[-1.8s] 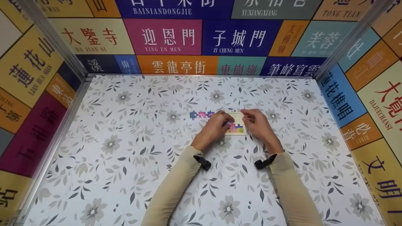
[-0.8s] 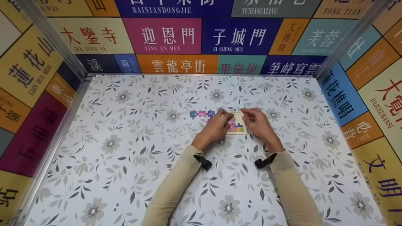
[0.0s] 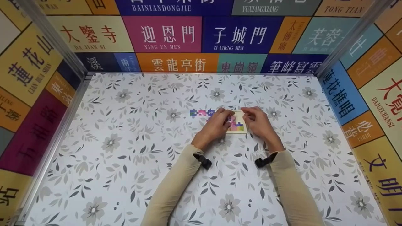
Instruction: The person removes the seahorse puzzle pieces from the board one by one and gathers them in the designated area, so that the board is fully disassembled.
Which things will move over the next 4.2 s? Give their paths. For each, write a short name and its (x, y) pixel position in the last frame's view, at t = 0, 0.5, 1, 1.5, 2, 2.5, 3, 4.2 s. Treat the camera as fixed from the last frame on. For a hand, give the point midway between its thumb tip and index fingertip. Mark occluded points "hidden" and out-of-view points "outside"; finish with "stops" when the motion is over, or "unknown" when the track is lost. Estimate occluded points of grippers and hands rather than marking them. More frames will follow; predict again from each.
pink seahorse body puzzle piece: (232, 120) (232, 120) (223, 115) (210, 115) (204, 118) stops
left hand: (236, 115) (235, 113) (225, 109) (212, 110) (207, 114) (206, 116) (206, 120) (210, 119)

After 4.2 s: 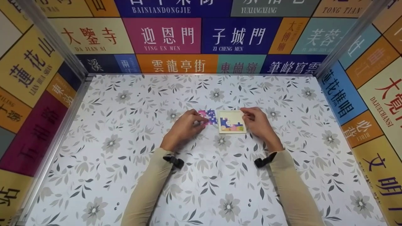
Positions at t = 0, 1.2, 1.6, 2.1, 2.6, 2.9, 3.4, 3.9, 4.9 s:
dark blue edge puzzle piece: (224, 122) (224, 122) (224, 121) (224, 122) (224, 121) (224, 120) (224, 119) (222, 117) (200, 115)
left hand: (210, 120) (227, 117) (228, 120) (228, 120) (229, 118) (229, 118) (229, 117) (226, 113) (205, 111)

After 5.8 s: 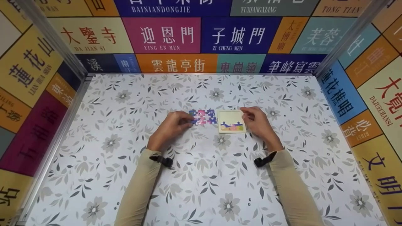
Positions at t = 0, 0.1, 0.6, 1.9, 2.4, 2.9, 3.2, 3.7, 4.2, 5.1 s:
left hand: (197, 120) (196, 120) (195, 121) (224, 126) (241, 124) (242, 123) stops

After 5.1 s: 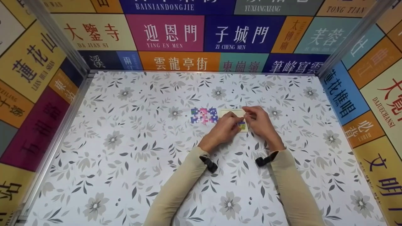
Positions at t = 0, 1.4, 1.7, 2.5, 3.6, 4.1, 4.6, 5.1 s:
blue and green corner puzzle piece: (242, 125) (216, 125) (215, 127) (216, 128) hidden hidden hidden hidden
left hand: (244, 120) (220, 120) (218, 124) (218, 126) (223, 124) (241, 124) stops

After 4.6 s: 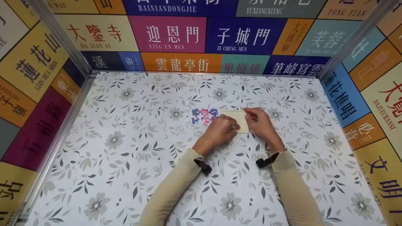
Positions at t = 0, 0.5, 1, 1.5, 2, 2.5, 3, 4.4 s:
pink and orange puzzle piece: (235, 127) (236, 127) (236, 126) (236, 126) (235, 126) (231, 124) (219, 123) (206, 127)
left hand: (240, 126) (241, 127) (242, 124) (241, 124) (242, 122) (236, 120) (224, 120) (212, 127)

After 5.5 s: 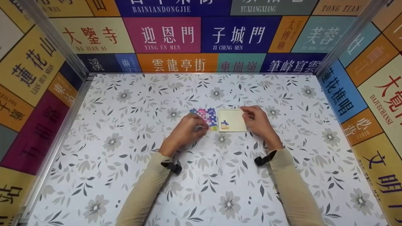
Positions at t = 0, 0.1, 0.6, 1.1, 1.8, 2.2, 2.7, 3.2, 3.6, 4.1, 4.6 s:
blue and yellow corner puzzle piece: (224, 126) (224, 126) (224, 126) (224, 126) (225, 124) (225, 124) (225, 124) (220, 123) (210, 122) (198, 123) (193, 127)
left hand: (212, 127) (215, 127) (227, 125) (229, 121) (230, 121) (230, 121) (229, 121) (226, 119) (217, 118) (205, 119) (197, 122)

